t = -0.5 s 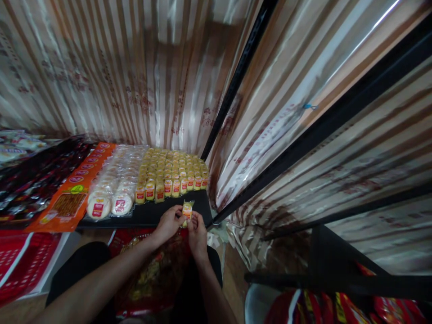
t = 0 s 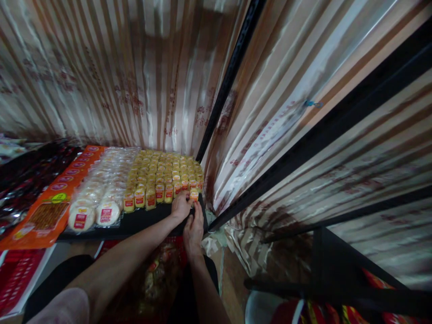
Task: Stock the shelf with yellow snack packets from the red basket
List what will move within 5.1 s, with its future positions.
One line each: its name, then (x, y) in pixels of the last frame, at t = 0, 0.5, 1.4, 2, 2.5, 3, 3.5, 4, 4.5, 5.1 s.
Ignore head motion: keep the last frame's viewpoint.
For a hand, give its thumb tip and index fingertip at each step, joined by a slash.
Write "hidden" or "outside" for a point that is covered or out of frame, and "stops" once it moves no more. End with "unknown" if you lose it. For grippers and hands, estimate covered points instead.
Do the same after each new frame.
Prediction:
yellow snack packet: (194, 193) (201, 190) stops
yellow snack packet: hidden hidden hidden hidden hidden hidden (155, 257) (162, 245) (169, 234) (179, 204)
left hand: (192, 200)/(191, 197) (199, 195)/(199, 191) (194, 195)/(198, 192) (142, 266)/(151, 259) unknown
right hand: (193, 217)/(195, 203) (197, 208)/(201, 196) (197, 209)/(199, 196) (153, 251)/(149, 249) (162, 267)/(159, 263) (157, 261)/(152, 258) (163, 250)/(160, 243) (173, 231)/(169, 233) (174, 230)/(176, 230) (181, 218)/(185, 205)

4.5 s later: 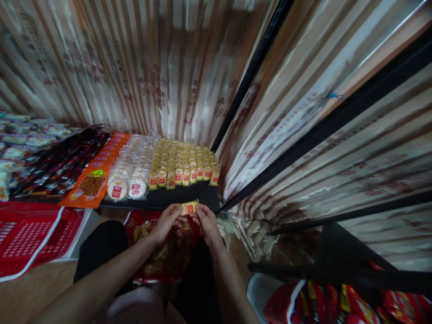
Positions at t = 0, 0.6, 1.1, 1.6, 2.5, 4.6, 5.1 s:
yellow snack packet: (190, 208) (197, 187) (207, 177) stops
left hand: (184, 207)/(184, 208) (198, 186)/(199, 179) (207, 177)/(209, 171) (207, 177)/(209, 166) (204, 185)/(208, 183) (175, 229)/(178, 221) (183, 212)/(179, 213)
right hand: (195, 205)/(194, 206) (199, 197)/(202, 187) (208, 190)/(207, 182) (209, 190)/(208, 180) (210, 191)/(209, 181) (180, 226)/(180, 220) (199, 201)/(191, 208)

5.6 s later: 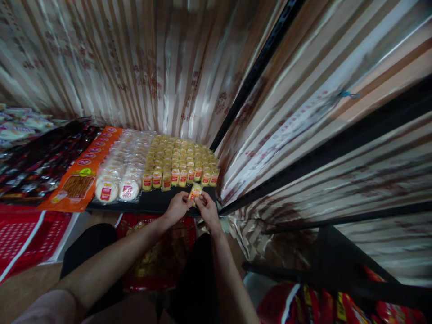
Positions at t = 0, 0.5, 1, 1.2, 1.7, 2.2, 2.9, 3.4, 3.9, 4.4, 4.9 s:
yellow snack packet: (194, 194) (197, 180) stops
yellow snack packet: hidden hidden hidden hidden hidden hidden hidden hidden hidden (175, 223) (185, 211)
left hand: (192, 201)/(191, 198) (195, 186)/(195, 184) (195, 183)/(197, 182) (197, 183)/(198, 183) (199, 182)/(200, 181) (195, 186)/(199, 181) (169, 250)/(175, 249) (175, 255)/(179, 252) (172, 236)/(174, 235) (171, 221)/(169, 215) (180, 219)/(179, 211)
right hand: (195, 198)/(196, 193) (204, 188)/(204, 182) (205, 191)/(204, 182) (205, 192)/(205, 181) (205, 193)/(205, 180) (206, 193)/(203, 183) (173, 245)/(173, 242) (175, 245)/(174, 243) (174, 233)/(174, 230) (180, 225)/(183, 217) (190, 208)/(194, 203)

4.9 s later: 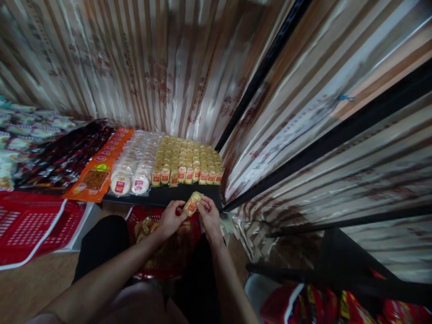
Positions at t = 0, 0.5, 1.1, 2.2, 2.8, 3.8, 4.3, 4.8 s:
yellow snack packet: (192, 204) (193, 184) (197, 176) stops
left hand: (187, 213)/(186, 205) (192, 189)/(191, 185) (195, 181)/(193, 173) (194, 181)/(195, 181) (195, 182)/(198, 178) (188, 195)/(196, 190) (153, 241)/(156, 240) unknown
right hand: (197, 202)/(200, 198) (200, 190)/(202, 185) (201, 190)/(198, 180) (199, 193)/(197, 179) (196, 190)/(197, 178) (200, 192)/(196, 184) (162, 240)/(159, 239) (149, 252)/(148, 244)

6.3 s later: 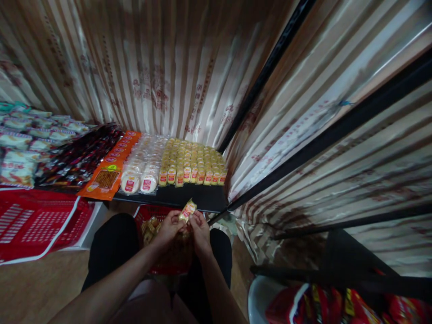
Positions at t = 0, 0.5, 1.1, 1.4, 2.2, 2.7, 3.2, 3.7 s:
yellow snack packet: (187, 212) (194, 199) (198, 186) (199, 183) (222, 184) stops
left hand: (186, 220)/(183, 215) (190, 205)/(190, 202) (194, 192)/(195, 186) (195, 189)/(196, 185) (216, 187)/(219, 186) (217, 186)/(219, 186) (218, 188)/(222, 186) (218, 190)/(223, 187)
right hand: (190, 215)/(191, 210) (195, 203)/(197, 195) (200, 189)/(202, 183) (202, 187)/(204, 182) (218, 191)/(225, 186) (219, 192)/(225, 185) (217, 195)/(222, 186) (218, 192)/(221, 186)

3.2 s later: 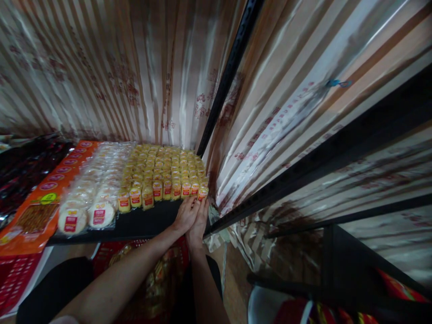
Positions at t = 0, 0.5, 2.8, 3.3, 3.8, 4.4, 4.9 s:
yellow snack packet: hidden hidden hidden hidden hidden (162, 248) (182, 209)

